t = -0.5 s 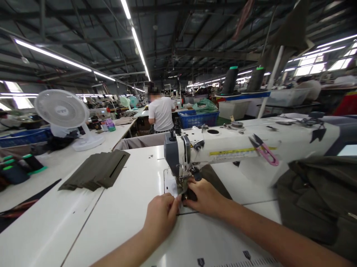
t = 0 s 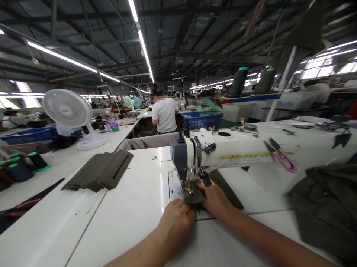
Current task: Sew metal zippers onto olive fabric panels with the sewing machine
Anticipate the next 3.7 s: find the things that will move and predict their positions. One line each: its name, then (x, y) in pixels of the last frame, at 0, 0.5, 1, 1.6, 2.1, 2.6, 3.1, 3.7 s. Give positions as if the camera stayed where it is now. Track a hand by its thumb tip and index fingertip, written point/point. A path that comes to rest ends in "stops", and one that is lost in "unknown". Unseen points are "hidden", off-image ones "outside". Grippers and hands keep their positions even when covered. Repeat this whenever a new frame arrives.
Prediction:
left hand: (194, 212)/(198, 212) (192, 209)/(196, 209) (191, 211)/(193, 211) (190, 211)/(192, 212) (192, 215)/(193, 217) (191, 213)/(196, 211) (191, 203)/(195, 205) (188, 194)/(188, 199)
right hand: (200, 191)/(196, 192) (199, 190)/(198, 194) (200, 185)/(197, 188) (199, 185)/(199, 188) (201, 186)/(198, 188) (207, 207)/(198, 207) (206, 200)/(197, 201) (202, 191)/(197, 194)

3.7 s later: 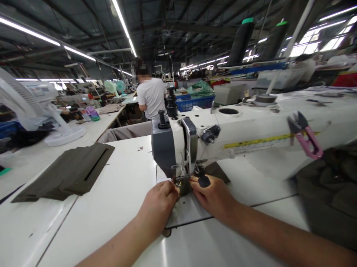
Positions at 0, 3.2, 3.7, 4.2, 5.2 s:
olive fabric panel with metal zipper: (198, 177) (216, 199) (228, 220) (218, 208) (219, 211)
left hand: (178, 193)/(178, 198) outside/(264, 224) (196, 223)/(203, 218) (172, 195)/(178, 195) (178, 198)/(182, 196)

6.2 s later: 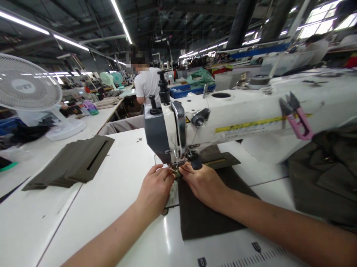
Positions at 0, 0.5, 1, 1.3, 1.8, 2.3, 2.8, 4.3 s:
olive fabric panel with metal zipper: (209, 189) (209, 187) (193, 212) (197, 226) (218, 213) (215, 213) (214, 213) (210, 219)
left hand: (174, 177)/(176, 179) (172, 175)/(175, 179) (173, 213)/(185, 210) (187, 201)/(189, 199) (180, 179)/(181, 180) (174, 215)/(179, 221) (176, 212)/(183, 198) (175, 208)/(184, 193)
right hand: (185, 176)/(179, 174) (184, 172)/(179, 175) (229, 245)/(216, 249) (218, 218)/(227, 240) (156, 248)/(163, 217) (202, 167)/(199, 158) (215, 156)/(213, 160) (187, 195)/(179, 175)

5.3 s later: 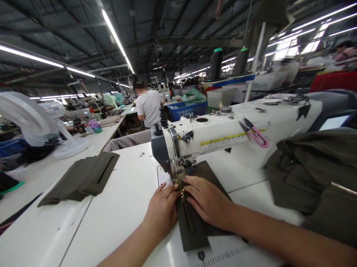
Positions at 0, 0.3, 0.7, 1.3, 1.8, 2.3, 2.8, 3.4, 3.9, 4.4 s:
olive fabric panel with metal zipper: (198, 204) (204, 199) (204, 195) (196, 184) (196, 191) (198, 185) (194, 176) (196, 179) (196, 173) (192, 173)
left hand: (172, 207)/(183, 197) (178, 212)/(187, 206) (179, 205)/(185, 203) (175, 200)/(181, 194) (172, 205)/(181, 194) (176, 201)/(183, 193) (177, 203)/(182, 195) (178, 196)/(181, 196) (175, 190)/(180, 189) (174, 185)/(177, 188)
right hand: (189, 203)/(183, 193) (199, 242)/(185, 219) (199, 228)/(183, 216) (186, 200)/(182, 197) (183, 174)/(184, 178) (190, 221)/(182, 197) (187, 194)/(183, 197) (192, 200)/(183, 195) (186, 186)/(180, 183) (184, 182)/(179, 183)

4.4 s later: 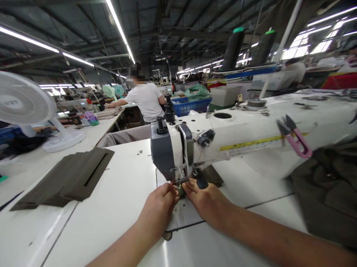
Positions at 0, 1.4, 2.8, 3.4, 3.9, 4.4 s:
olive fabric panel with metal zipper: (198, 180) (232, 213) (226, 221) (218, 220) (216, 213) (214, 209)
left hand: (177, 195)/(179, 198) (195, 217)/(199, 232) (189, 223)/(196, 221) (175, 201)/(181, 202) (175, 196)/(180, 198) (174, 195)/(179, 197)
right hand: (188, 190)/(181, 191) (208, 246)/(199, 257) (210, 166)/(210, 166) (189, 196)/(182, 194) (188, 193)/(184, 194) (188, 192)/(183, 193)

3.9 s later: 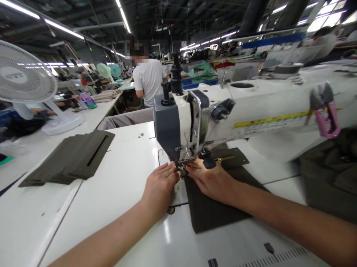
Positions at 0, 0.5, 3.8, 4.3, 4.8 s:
olive fabric panel with metal zipper: (219, 191) (217, 186) hidden outside outside
right hand: (190, 173)/(185, 174) (190, 172)/(184, 173) outside outside outside

